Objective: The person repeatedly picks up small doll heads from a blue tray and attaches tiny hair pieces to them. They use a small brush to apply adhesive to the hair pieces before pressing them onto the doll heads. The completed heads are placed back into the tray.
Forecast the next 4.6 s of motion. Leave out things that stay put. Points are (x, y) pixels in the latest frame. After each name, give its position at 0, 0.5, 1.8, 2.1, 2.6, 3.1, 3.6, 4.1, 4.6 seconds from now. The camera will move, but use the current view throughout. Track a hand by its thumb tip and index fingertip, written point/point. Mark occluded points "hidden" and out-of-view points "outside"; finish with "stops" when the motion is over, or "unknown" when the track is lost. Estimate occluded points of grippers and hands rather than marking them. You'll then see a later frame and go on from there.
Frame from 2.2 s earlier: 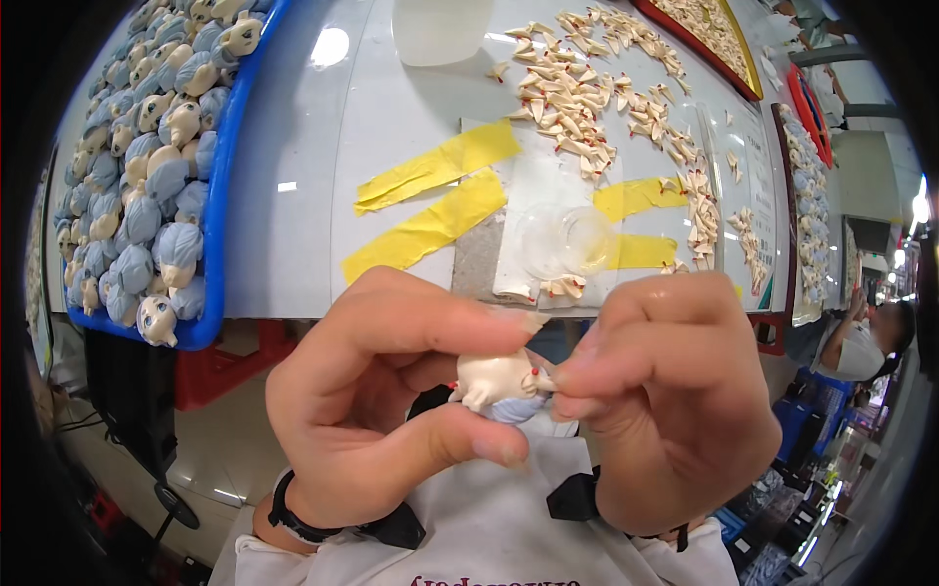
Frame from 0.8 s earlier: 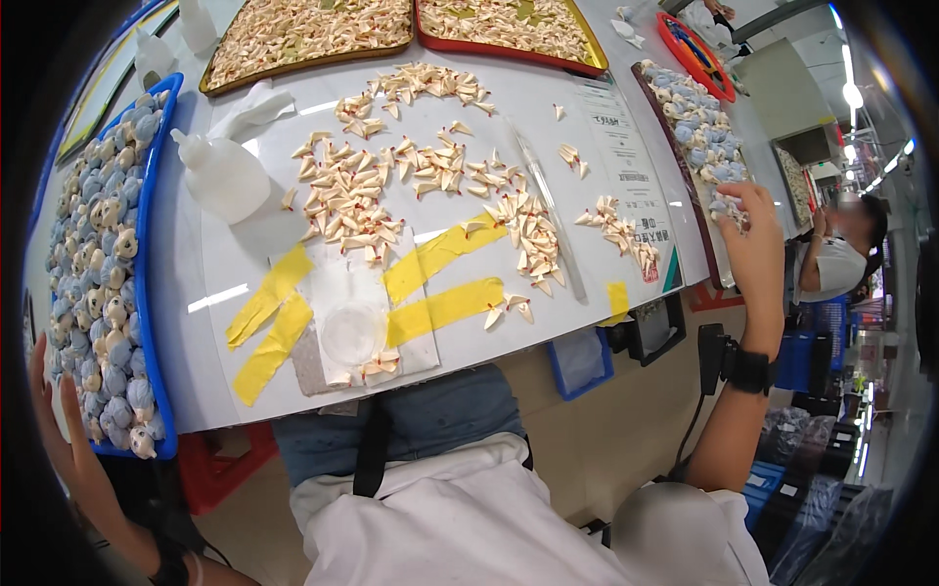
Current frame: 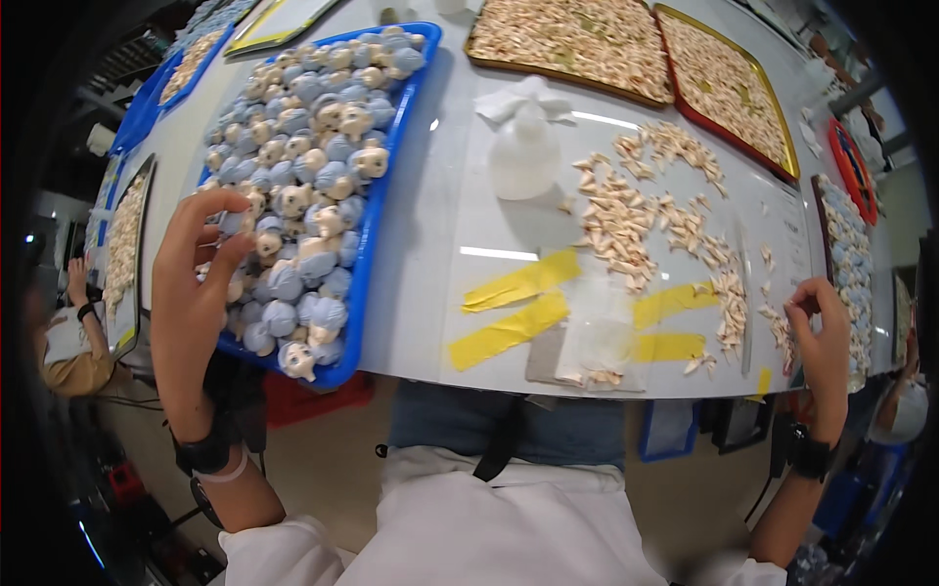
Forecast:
blue-haired doll head: (235, 220) (201, 224) (505, 400) (515, 411) (546, 452) (522, 434) (488, 422) (500, 430) (490, 443)
pointed cream ear piece with red tip: hidden hidden (618, 342) (642, 386) (566, 463) (545, 438) (507, 429) (518, 440) hidden
pointed cream ear piece with red tip: hidden hidden hidden hidden hidden hidden hidden (758, 371) (652, 328)
left hand: (243, 235)/(240, 210) (210, 240)/(199, 211) (540, 449)/(500, 357) (561, 465)/(521, 362) (562, 484)/(548, 416) (541, 462)/(517, 399) (514, 447)/(493, 392) (516, 461)/(500, 401) (530, 494)/(493, 417)
right hand: (800, 309)/(802, 300) (823, 311)/(823, 304) (657, 335)/(652, 322) (644, 393)/(664, 377) (561, 461)/(595, 448) (650, 382)/(656, 377) (700, 255)/(707, 247) (752, 390)/(757, 353) (665, 345)/(675, 332)

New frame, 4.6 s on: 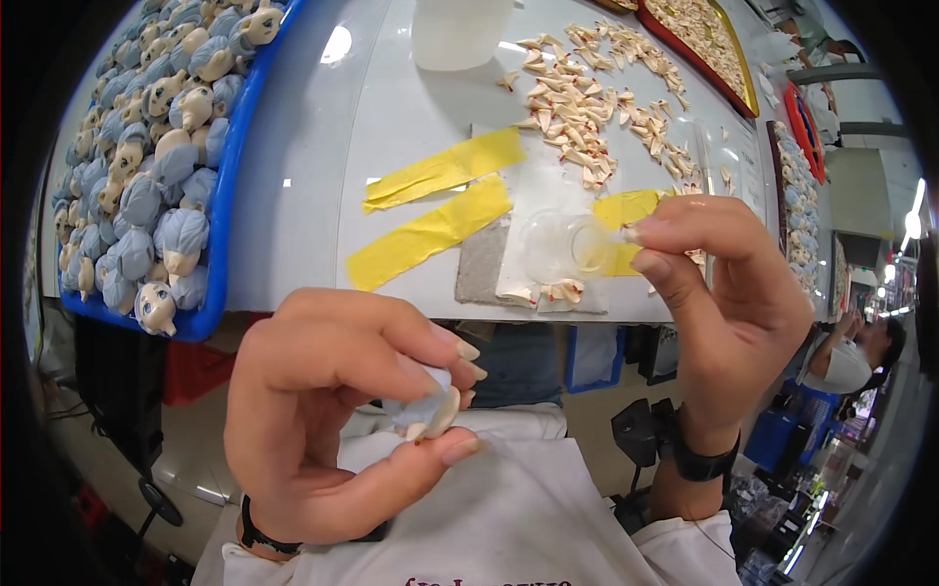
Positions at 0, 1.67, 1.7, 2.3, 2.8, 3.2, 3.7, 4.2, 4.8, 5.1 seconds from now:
blue-haired doll head: (423, 406) (507, 406) (521, 403) (799, 276) hidden hidden hidden hidden hidden hidden
blue-haired doll head: hidden hidden hidden hidden hidden hidden (111, 141) hidden (427, 366) (476, 357)
pointed cream ear piece with red tip: (631, 234) (532, 401) (556, 404) hidden hidden hidden hidden hidden hidden hidden
pointed cream ear piece with red tip: hidden hidden hidden hidden hidden hidden hidden hidden (586, 250) (638, 320)
left hand: (493, 473)/(424, 364) (541, 456)/(504, 358) (541, 451)/(513, 366) (201, 327)/(145, 234) (102, 184)/(93, 136) (129, 155)/(130, 107) (133, 144)/(124, 106) unknown
right hand: (646, 258)/(667, 239) (556, 424)/(602, 370) (565, 439)/(618, 360) (797, 280)/(797, 260) (783, 257)/(786, 232) (757, 246)/(765, 238) (792, 274)/(797, 256) (781, 253)/(791, 244) (635, 246)/(633, 219) (629, 320)/(674, 293)

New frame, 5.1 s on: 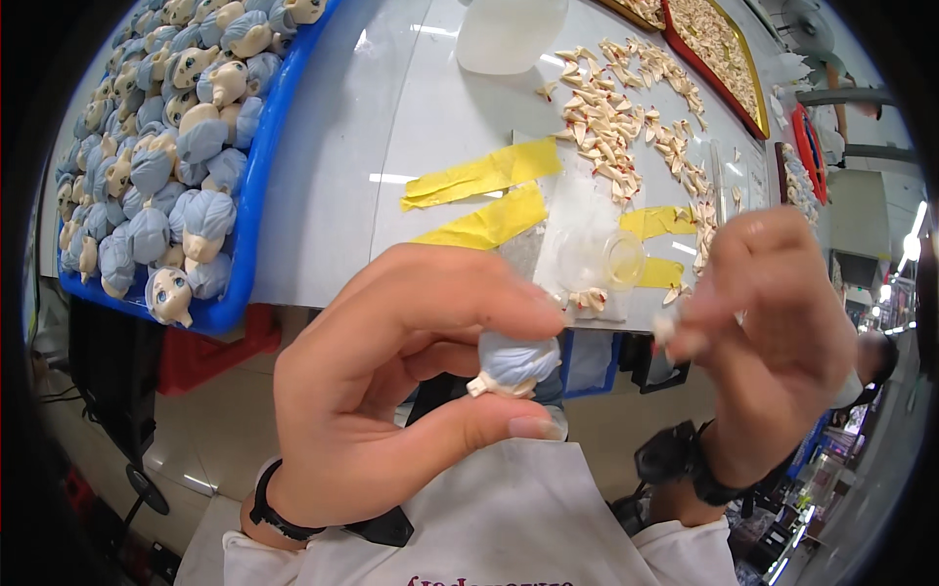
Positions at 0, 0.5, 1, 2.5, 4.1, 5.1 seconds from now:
blue-haired doll head: (516, 360) (550, 408) (473, 365) (469, 394) (535, 381) (801, 291)
pointed cream ear piece with red tip: (663, 330) (574, 415) (506, 374) hidden (493, 394) hidden
pointed cream ear piece with red tip: hidden hidden (699, 214) (635, 255) (553, 382) hidden
left hand: (557, 440)/(524, 313) (561, 454)/(565, 370) (522, 450)/(457, 319) (521, 466)/(473, 386) (572, 473)/(498, 314) (183, 290)/(148, 207)
right hand: (653, 329)/(698, 306) (576, 389)/(621, 395) (713, 234)/(723, 212) (662, 272)/(672, 260) (552, 390)/(589, 378) (795, 293)/(802, 276)

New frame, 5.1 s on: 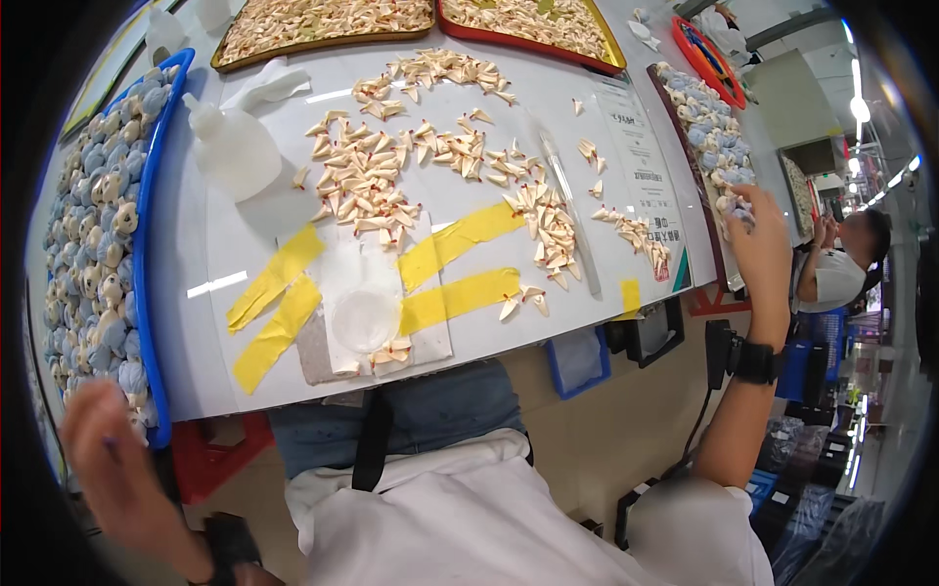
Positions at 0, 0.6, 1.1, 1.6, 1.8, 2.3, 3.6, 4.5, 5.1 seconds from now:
blue-haired doll head: hidden hidden hidden (77, 360) (55, 368) (177, 482) (247, 473) (273, 441) (267, 451)
left hand: (135, 428)/(100, 389) (89, 340)/(82, 286) (80, 345)/(71, 318) (80, 364)/(71, 343) (52, 381)/(49, 355) (163, 529)/(152, 447) (246, 511)/(261, 440) (277, 479)/(265, 403) (298, 503)/(257, 415)
right hand: (732, 217)/(733, 194) (656, 220)/(663, 211) (698, 210)/(697, 199) (669, 220)/(668, 201) (651, 195)/(649, 173) (631, 178)/(634, 168) (674, 188)/(674, 175) (679, 222)/(678, 205) (467, 279)/(438, 263)

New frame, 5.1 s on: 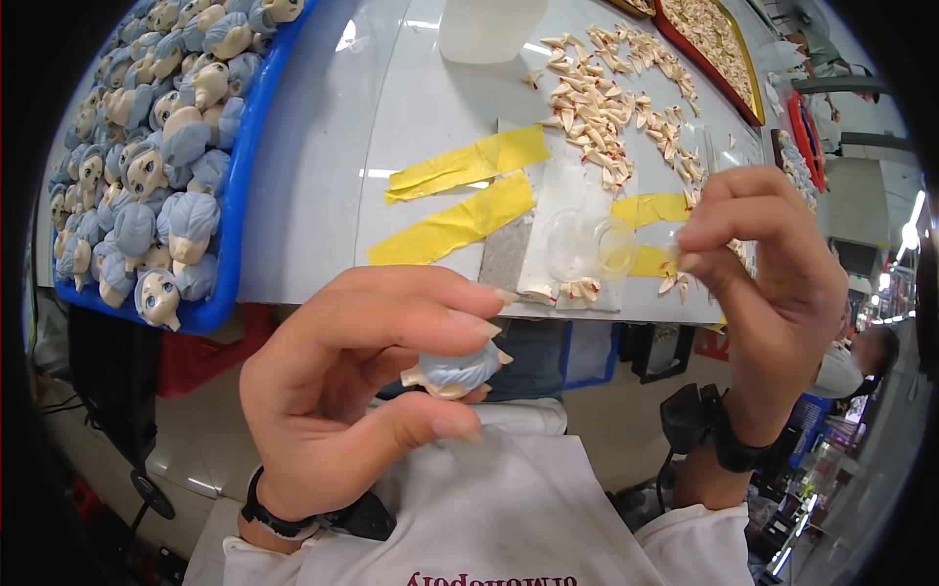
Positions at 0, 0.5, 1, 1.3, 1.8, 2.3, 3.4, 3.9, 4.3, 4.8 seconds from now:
blue-haired doll head: (455, 369) (482, 360) (537, 423) (530, 424) (459, 384) (458, 380) (474, 389) (455, 378) (419, 363) (423, 369)
pointed cream ear piece with red tip: (673, 256) (623, 244) (570, 432) (555, 422) (487, 393) (485, 391) (499, 399) (477, 390) (425, 383) (396, 376)
pointed cream ear piece with red tip: hidden hidden hidden hidden hidden hidden (683, 191) (720, 182) (731, 171) (746, 192)
left hand: (498, 447)/(440, 314) (545, 452)/(483, 299) (547, 459)/(530, 377) (556, 454)/(536, 379) (499, 424)/(466, 342) (499, 430)/(472, 344) (500, 420)/(510, 351) (475, 413)/(473, 348) (462, 420)/(433, 316) (477, 432)/(426, 345)
right hand: (695, 251)/(702, 231) (660, 256)/(670, 229) (563, 418)/(617, 417) (571, 389)/(606, 409) (685, 168)/(685, 151) (720, 162)/(723, 149) (700, 200)/(703, 185) (733, 188)/(738, 181) (745, 185)/(744, 166) (759, 199)/(765, 187)

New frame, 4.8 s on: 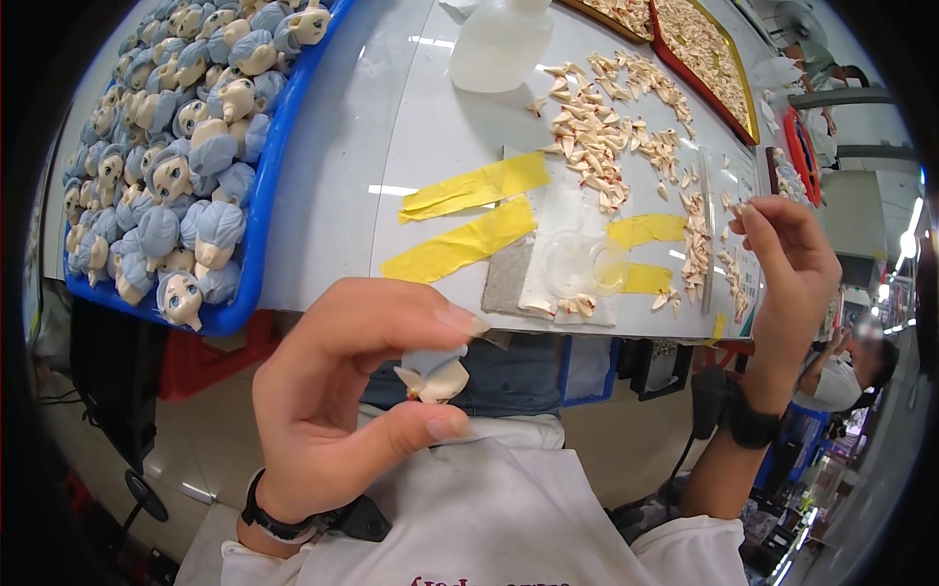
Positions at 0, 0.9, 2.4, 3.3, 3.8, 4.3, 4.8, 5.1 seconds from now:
blue-haired doll head: (434, 374) (485, 387) (749, 294) hidden hidden hidden hidden hidden
blue-haired doll head: hidden hidden hidden hidden hidden (71, 212) (311, 398) (400, 402)
pointed cream ear piece with red tip: (737, 209) (610, 285) hidden hidden hidden hidden hidden hidden
pointed cream ear piece with red tip: hidden hidden hidden hidden hidden hidden (718, 223) (663, 248)
left hand: (483, 432)/(438, 352) (542, 466)/(491, 350) (544, 436)/(519, 367) (105, 176)/(107, 121) (103, 257)/(112, 184) unknown
right hand: (749, 216)/(755, 204) (648, 289)/(656, 279) (749, 303)/(750, 265) (738, 247)/(741, 237) (789, 248)/(785, 240) (793, 264)/(794, 257) (734, 233)/(744, 212) (674, 257)/(684, 234)

